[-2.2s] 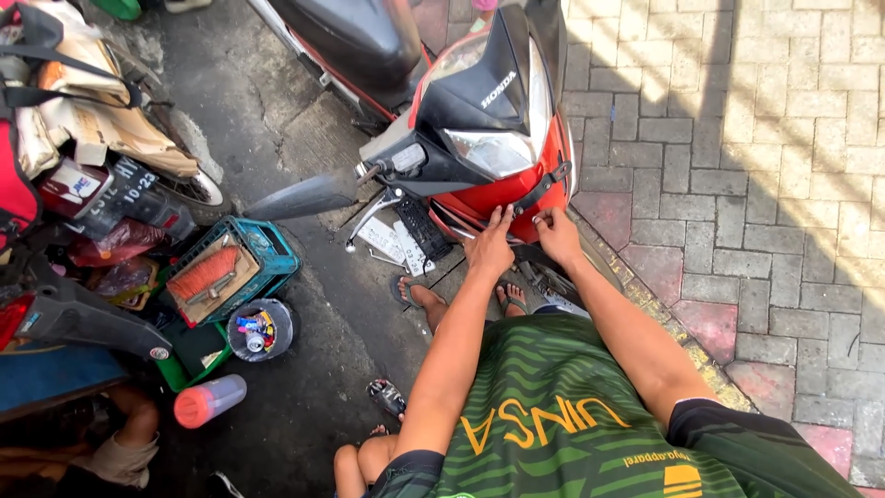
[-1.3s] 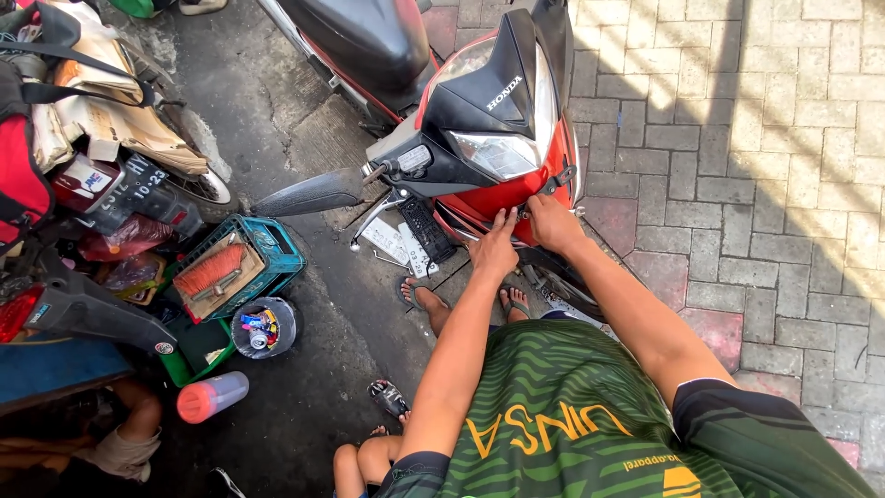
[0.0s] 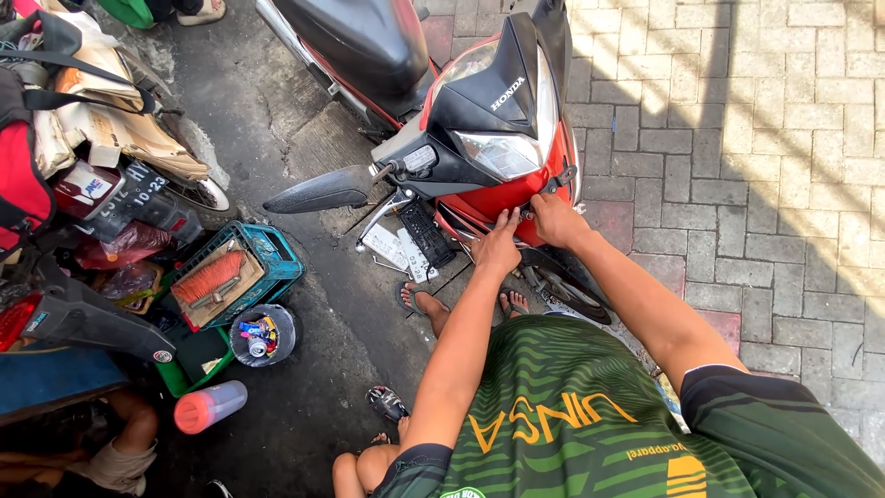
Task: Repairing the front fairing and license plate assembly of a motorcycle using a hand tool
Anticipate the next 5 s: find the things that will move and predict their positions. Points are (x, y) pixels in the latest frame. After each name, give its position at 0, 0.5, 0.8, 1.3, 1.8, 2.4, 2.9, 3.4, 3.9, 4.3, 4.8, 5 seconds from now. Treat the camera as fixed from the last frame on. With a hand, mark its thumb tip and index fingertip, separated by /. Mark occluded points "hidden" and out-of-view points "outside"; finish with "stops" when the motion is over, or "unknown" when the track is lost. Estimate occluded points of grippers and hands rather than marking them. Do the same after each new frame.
silver wrench: (530, 213) (523, 243) (543, 241) (532, 210) (530, 212) (533, 213) (530, 211) (533, 243) (531, 212) stops

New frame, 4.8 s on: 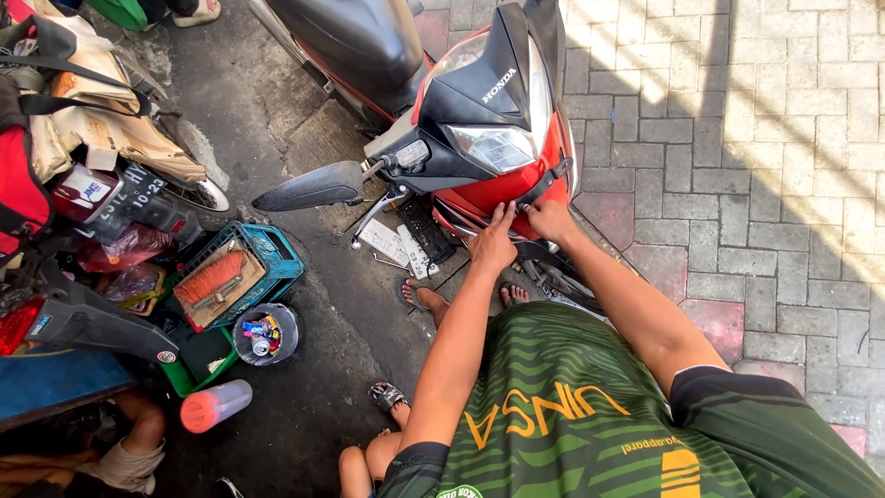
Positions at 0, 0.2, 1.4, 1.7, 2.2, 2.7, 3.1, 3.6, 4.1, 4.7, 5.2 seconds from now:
silver wrench: (528, 208) (528, 208) (528, 209) (542, 232) (529, 205) (532, 206) (527, 236) (530, 206) (520, 234) (533, 206) (522, 233)

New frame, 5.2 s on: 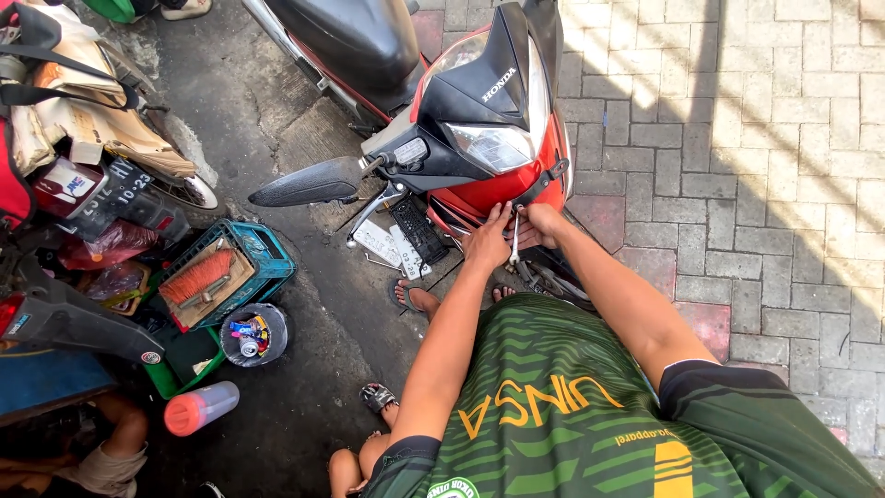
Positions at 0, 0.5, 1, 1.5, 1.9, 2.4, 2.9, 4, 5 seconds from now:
silver wrench: (516, 235) (528, 210) (525, 208) (530, 206) (529, 205) (532, 235) (529, 208) (530, 238) (514, 229)
right hand: (517, 208)/(513, 224) (525, 209)/(530, 215) (522, 209)/(530, 214) (523, 209)/(543, 204) (525, 212)/(540, 198) (519, 207)/(517, 227) (523, 206)/(526, 210) (516, 205)/(514, 230) (520, 206)/(497, 236)

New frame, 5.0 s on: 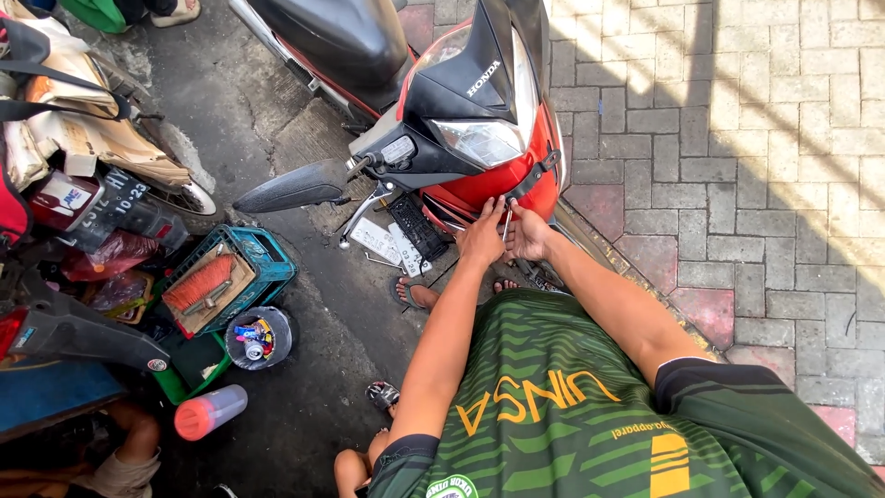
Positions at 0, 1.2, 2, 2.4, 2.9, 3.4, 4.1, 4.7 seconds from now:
silver wrench: (507, 225) (524, 205) (525, 204) (523, 204) (523, 205) (511, 232) (526, 201) (521, 230)
right hand: (512, 202)/(491, 233) (508, 201)/(528, 218) (512, 202)/(529, 217) (510, 205)/(534, 211) (508, 204)/(536, 214) (512, 198)/(499, 233) (514, 204)/(541, 208) (514, 202)/(510, 234)

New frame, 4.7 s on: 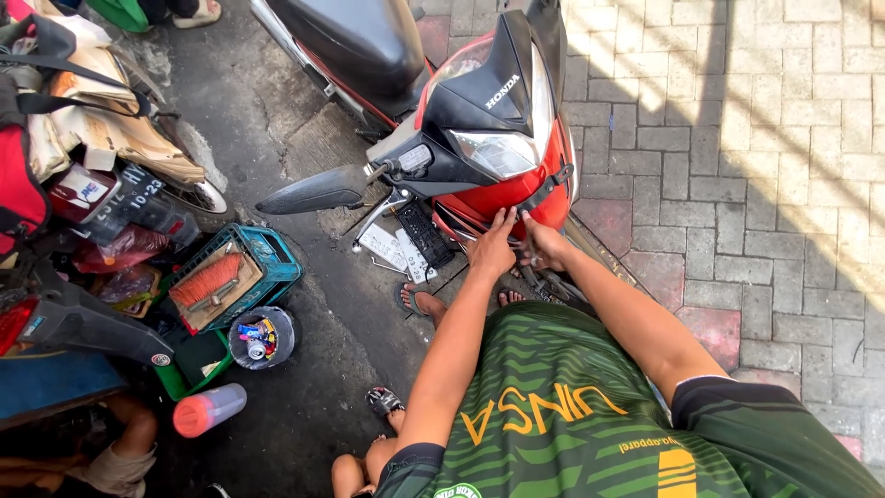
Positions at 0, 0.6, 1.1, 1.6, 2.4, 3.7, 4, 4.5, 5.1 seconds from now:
silver wrench: (530, 241) (536, 221) (524, 244) (535, 214) (551, 225) (533, 236) (529, 237) (537, 211) (524, 237)
right hand: (524, 212)/(519, 244) (525, 219)/(546, 232) (521, 239)/(536, 260) (528, 212)/(552, 217) (541, 202)/(541, 235) (524, 210)/(528, 241) (526, 214)/(516, 241) (526, 213)/(553, 218) (525, 212)/(510, 244)

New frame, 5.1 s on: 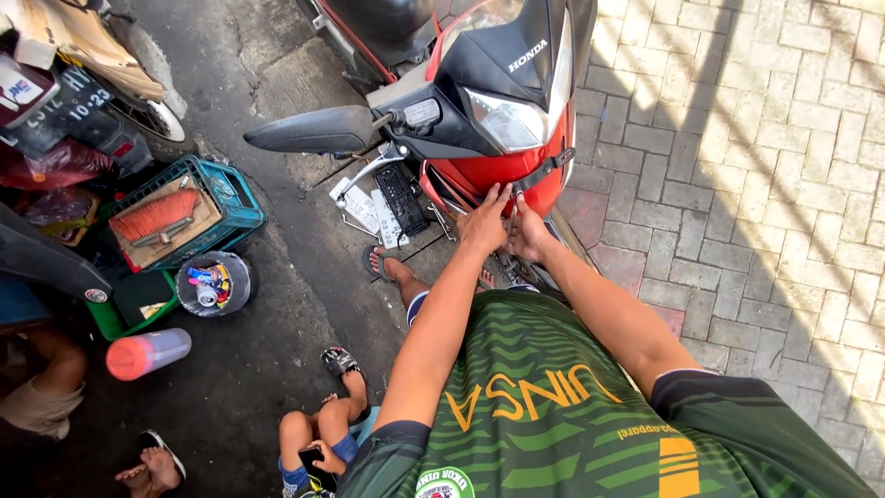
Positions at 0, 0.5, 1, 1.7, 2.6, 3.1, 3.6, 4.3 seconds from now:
silver wrench: (514, 214) (534, 192) (519, 217) (535, 192) (520, 217) (533, 190) (511, 214) (531, 189)
right hand: (521, 190)/(498, 220) (521, 191)/(541, 201) (518, 189)/(510, 217) (530, 192)/(547, 205) (521, 198)/(506, 222) (529, 192)/(550, 201) (515, 196)/(490, 221) (530, 190)/(553, 198)

